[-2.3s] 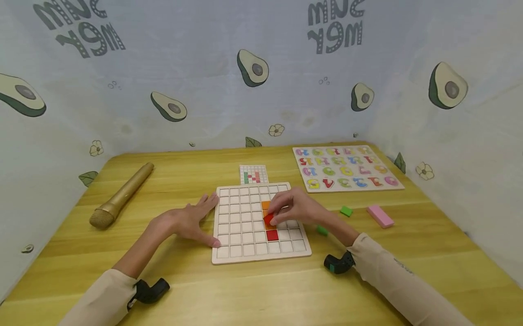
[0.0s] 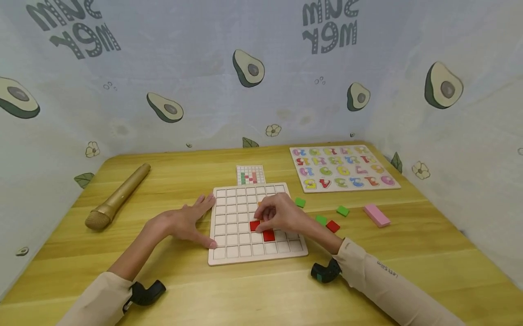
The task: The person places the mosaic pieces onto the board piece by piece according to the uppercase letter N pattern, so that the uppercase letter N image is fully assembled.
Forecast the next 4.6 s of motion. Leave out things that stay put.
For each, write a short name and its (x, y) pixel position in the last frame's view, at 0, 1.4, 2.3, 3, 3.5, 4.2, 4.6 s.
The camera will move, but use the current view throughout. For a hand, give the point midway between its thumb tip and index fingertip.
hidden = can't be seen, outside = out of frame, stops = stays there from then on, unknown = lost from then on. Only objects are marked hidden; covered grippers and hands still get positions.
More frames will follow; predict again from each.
red square tile: (333, 226) (332, 226) (330, 225) (329, 224) (318, 220) (289, 207) (271, 204)
right hand: (265, 227) (338, 223) (341, 227) (338, 222) (328, 217) (299, 205) (280, 201)

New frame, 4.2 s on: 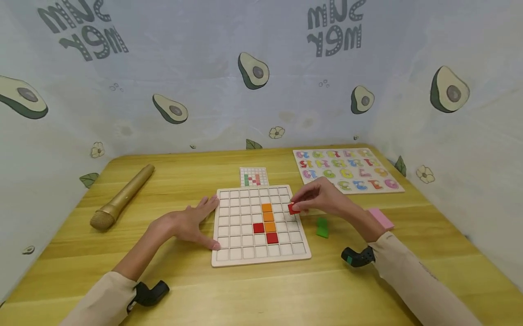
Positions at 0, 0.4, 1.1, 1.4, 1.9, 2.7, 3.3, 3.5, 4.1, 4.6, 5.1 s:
red square tile: (293, 208) (275, 205) (255, 212) (249, 215) (246, 218) stops
right hand: (303, 207) (284, 203) (265, 209) (259, 212) (256, 215) (256, 218) (263, 205) (276, 200) (308, 200) (313, 204) (313, 203)

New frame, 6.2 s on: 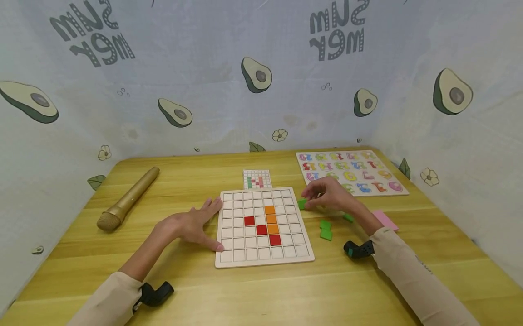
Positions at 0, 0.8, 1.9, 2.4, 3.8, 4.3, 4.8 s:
green square tile: (302, 205) (292, 200) (248, 210) (240, 211) stops
right hand: (314, 203) (305, 198) (258, 208) (250, 208) (250, 205) (290, 206) (322, 220)

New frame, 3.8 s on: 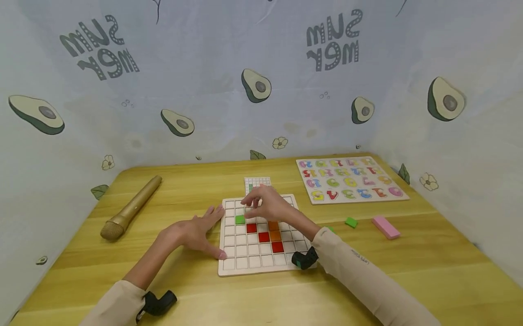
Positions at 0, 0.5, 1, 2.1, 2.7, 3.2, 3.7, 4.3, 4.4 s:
right hand: (252, 212) (292, 212) (323, 225) (333, 228) (331, 230) (328, 226) stops

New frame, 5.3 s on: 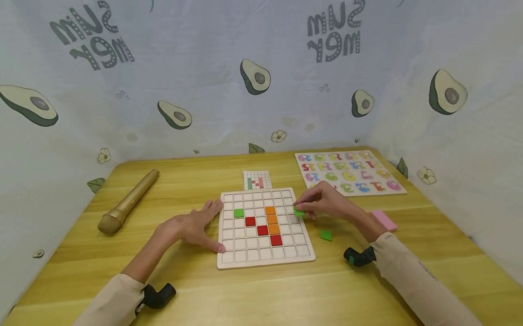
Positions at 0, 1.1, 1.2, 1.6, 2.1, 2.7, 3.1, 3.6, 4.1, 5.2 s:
green square tile: (299, 212) (249, 222) (245, 222) (240, 222) stops
right hand: (306, 210) (258, 221) (254, 221) (248, 219) (247, 220) (248, 221) (248, 222) (249, 221) (254, 207) (335, 212)

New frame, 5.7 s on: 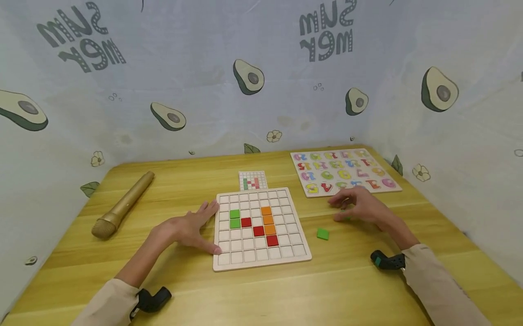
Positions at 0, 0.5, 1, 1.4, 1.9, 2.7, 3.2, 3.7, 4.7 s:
green square tile: hidden (345, 213) (343, 212) (337, 211) (326, 218) (315, 216) (314, 219) (299, 210) (240, 229)
right hand: (340, 212) (351, 214) (350, 213) (344, 212) (335, 215) (324, 215) (323, 220) (308, 212) (247, 234)

